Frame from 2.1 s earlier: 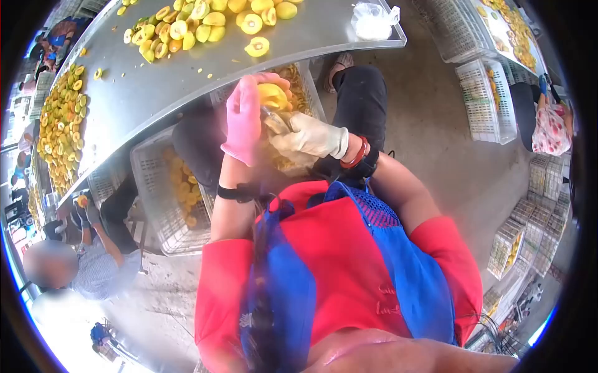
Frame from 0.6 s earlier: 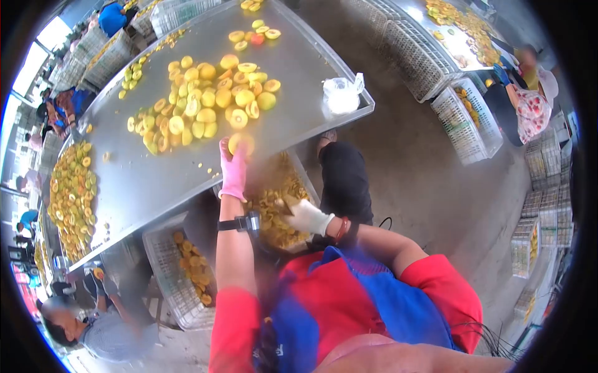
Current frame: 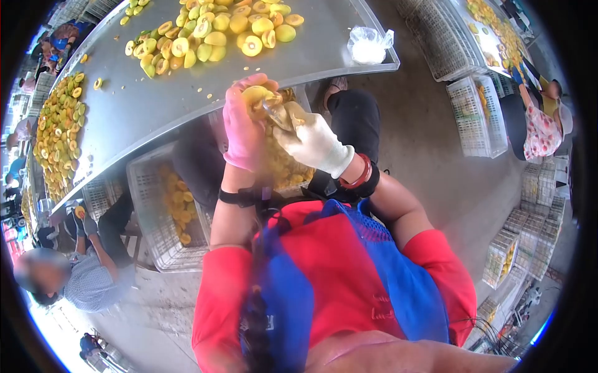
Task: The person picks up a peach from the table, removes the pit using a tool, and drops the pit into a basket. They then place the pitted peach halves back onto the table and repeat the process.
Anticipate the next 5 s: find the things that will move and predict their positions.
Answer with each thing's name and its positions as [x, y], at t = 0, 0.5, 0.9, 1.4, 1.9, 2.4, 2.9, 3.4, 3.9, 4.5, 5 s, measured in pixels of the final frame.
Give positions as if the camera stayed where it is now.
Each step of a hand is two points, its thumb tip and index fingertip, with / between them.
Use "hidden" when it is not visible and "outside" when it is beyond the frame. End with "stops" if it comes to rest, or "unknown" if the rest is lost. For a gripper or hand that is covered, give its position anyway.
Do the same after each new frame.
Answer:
metal pitting knife: [276, 112] [280, 118] [278, 128] [273, 129] [281, 117] [270, 127] [267, 134] [264, 142] [266, 147] [265, 150] [272, 159]
yellow peach half: [257, 99] [257, 106] [260, 110] [262, 113] [234, 112] [230, 131] [250, 126] [251, 127] [255, 127] [256, 131] [264, 138]
left hand: [227, 88]/[259, 78] [233, 97]/[262, 88] [223, 98]/[262, 94] [232, 100]/[261, 99] [190, 102]/[233, 88] [201, 113]/[235, 108] [215, 119]/[255, 106] [214, 112]/[258, 114] [215, 112]/[261, 116] [222, 112]/[264, 126] [252, 119]/[274, 127]
right hand: [278, 132]/[280, 117] [277, 133]/[284, 122] [271, 145]/[267, 129] [274, 150]/[265, 130] [272, 135]/[277, 124] [273, 148]/[275, 129] [263, 154]/[266, 135] [264, 164]/[254, 141] [265, 167]/[255, 148] [268, 169]/[263, 167] [267, 176]/[261, 174]

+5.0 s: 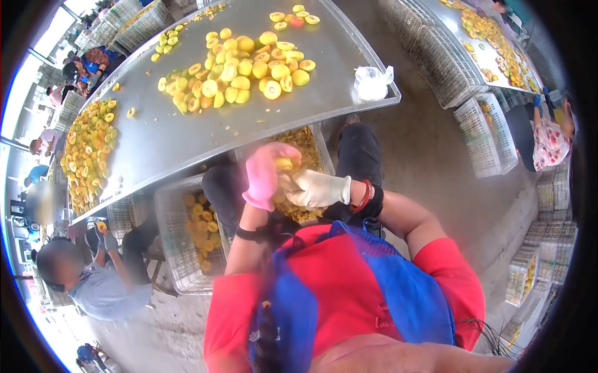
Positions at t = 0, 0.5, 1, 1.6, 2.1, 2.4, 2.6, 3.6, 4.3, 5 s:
metal pitting knife: [290, 182] [275, 184] [282, 195] [295, 151] [310, 140] [304, 136] [304, 138] [313, 141] [329, 112] [309, 44]
yellow peach half: [283, 164] [264, 168] hidden hidden hidden hidden hidden hidden hidden hidden
left hand: [273, 148]/[291, 155] [227, 146]/[276, 157] [143, 198]/[165, 166] [147, 159]/[161, 167] [145, 137]/[169, 141] [142, 145]/[156, 126] [142, 147]/[157, 121] [145, 164]/[177, 146] [208, 128]/[217, 142] [173, 80]/[159, 83]
right hand: [285, 196]/[281, 195] [279, 205]/[284, 203] [292, 206]/[290, 197] [293, 162]/[295, 154] [306, 152]/[309, 149] [302, 148]/[304, 144] [301, 149]/[302, 143] [312, 152]/[312, 145] [323, 121]/[325, 116] [308, 49]/[311, 46]

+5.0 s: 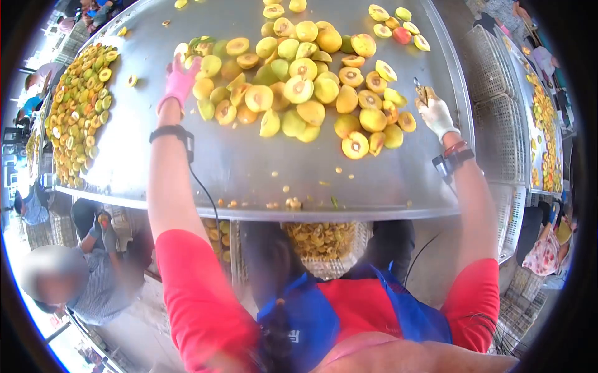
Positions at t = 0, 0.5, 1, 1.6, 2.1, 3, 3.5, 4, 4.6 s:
metal pitting knife: [420, 91] [375, 46] [368, 107] [426, 142] [385, 267] [279, 358] [267, 343] [259, 345] [254, 353]
large blushed yellow peach: [363, 45] [363, 45] [363, 45] [356, 76] [356, 210] [276, 349] [271, 339] [262, 340] [264, 344]
pile of peach halves: [294, 86] [303, 95] [315, 141] [322, 207] stops
left hand: [200, 59]/[176, 54] [246, 51]/[239, 35] [292, 82]/[286, 72] [366, 88]/[363, 66] [375, 293]/[375, 208] [225, 335]/[260, 311] [226, 320]/[262, 304] [218, 320]/[254, 310] [219, 329]/[247, 322]
right hand: [416, 100]/[419, 94] [374, 55]/[374, 43] [378, 120]/[369, 100] [419, 153]/[422, 131] [404, 261]/[381, 235] outside/[256, 346] [265, 361]/[246, 329] [254, 363]/[240, 332] [253, 370]/[240, 338]

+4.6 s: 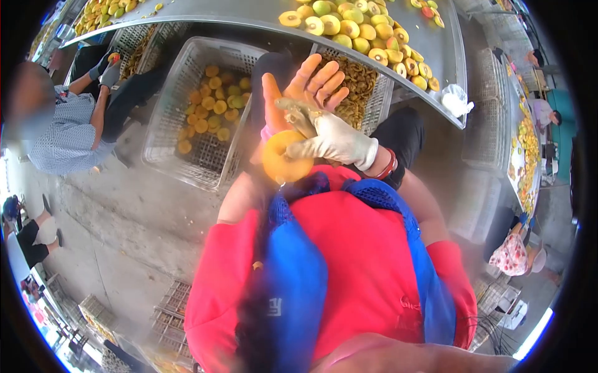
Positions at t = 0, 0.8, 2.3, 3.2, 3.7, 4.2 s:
metal pitting knife: [299, 119] [331, 122] [388, 113] [379, 98] [388, 105] [384, 102]
large blushed yellow peach: [287, 156] [316, 157] [390, 98] [396, 85] [400, 91] [395, 89]
left hand: [264, 77]/[318, 59] [293, 72]/[347, 66] [391, 86]/[390, 72] [397, 74]/[396, 68] [402, 75]/[403, 70] [399, 71]/[397, 66]
right hand: [285, 154]/[279, 107] [320, 153]/[307, 111] [380, 122]/[392, 114] [372, 115]/[373, 104] [384, 118]/[388, 92] [377, 116]/[376, 99]

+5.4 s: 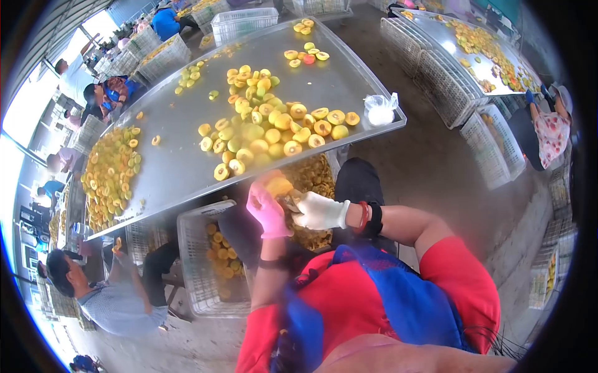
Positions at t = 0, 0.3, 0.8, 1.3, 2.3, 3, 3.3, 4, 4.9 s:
metal pitting knife: [291, 202] [291, 202] [290, 204] [290, 204] [297, 206] [304, 199] [293, 190] [301, 196] [298, 202]
yellow peach half: [237, 167] [237, 167] [237, 167] [237, 167] [237, 167] [243, 156] [260, 175] [282, 184] [287, 190]
left hand: [257, 185]/[273, 177] [256, 183]/[275, 175] [262, 188]/[274, 177] [252, 176]/[280, 176] [199, 212]/[191, 217] [245, 152]/[237, 152] [255, 167]/[260, 164] [279, 183]/[277, 173] [266, 183]/[285, 178]
right hand: [292, 214]/[289, 200] [292, 216]/[291, 201] [289, 219]/[286, 209] [287, 216]/[283, 211] [301, 222]/[305, 220] [304, 213]/[306, 212] [294, 207]/[293, 194] [301, 212]/[302, 202] [301, 219]/[293, 204]

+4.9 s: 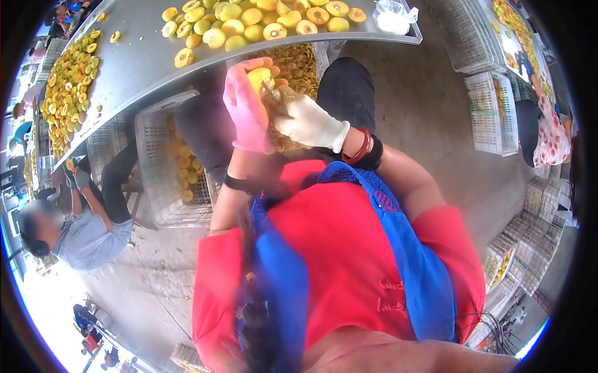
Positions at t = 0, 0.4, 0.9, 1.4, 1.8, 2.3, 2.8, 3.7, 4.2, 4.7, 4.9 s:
metal pitting knife: [273, 97] [274, 102] [277, 103] [277, 111] [278, 123] [268, 129] [283, 97] [280, 83] [284, 80] [287, 82] [291, 91]
yellow peach half: [260, 80] [262, 84] [268, 85] [265, 92] [271, 103] [245, 99] hidden hidden hidden hidden hidden
orange-yellow peach half: [184, 58] [184, 58] [184, 58] [184, 58] [184, 58] [184, 58] [184, 58] [221, 48] [263, 67] [272, 64] [279, 65]
left hand: [231, 68]/[260, 63] [235, 74]/[264, 69] [233, 72]/[271, 71] [219, 76]/[273, 81] [249, 83]/[283, 93] [236, 86]/[253, 88] [176, 57]/[159, 62] [204, 37]/[223, 28] [245, 59]/[258, 44] [259, 65]/[266, 47] [265, 65]/[273, 49]
right hand: [274, 119]/[266, 99] [278, 130]/[272, 124] [278, 123]/[269, 105] [276, 127]/[276, 123] [279, 141]/[278, 142] [272, 150]/[270, 150] [282, 114]/[280, 109] [278, 102]/[281, 93] [279, 98]/[287, 84] [282, 102]/[282, 74] [285, 107]/[281, 80]

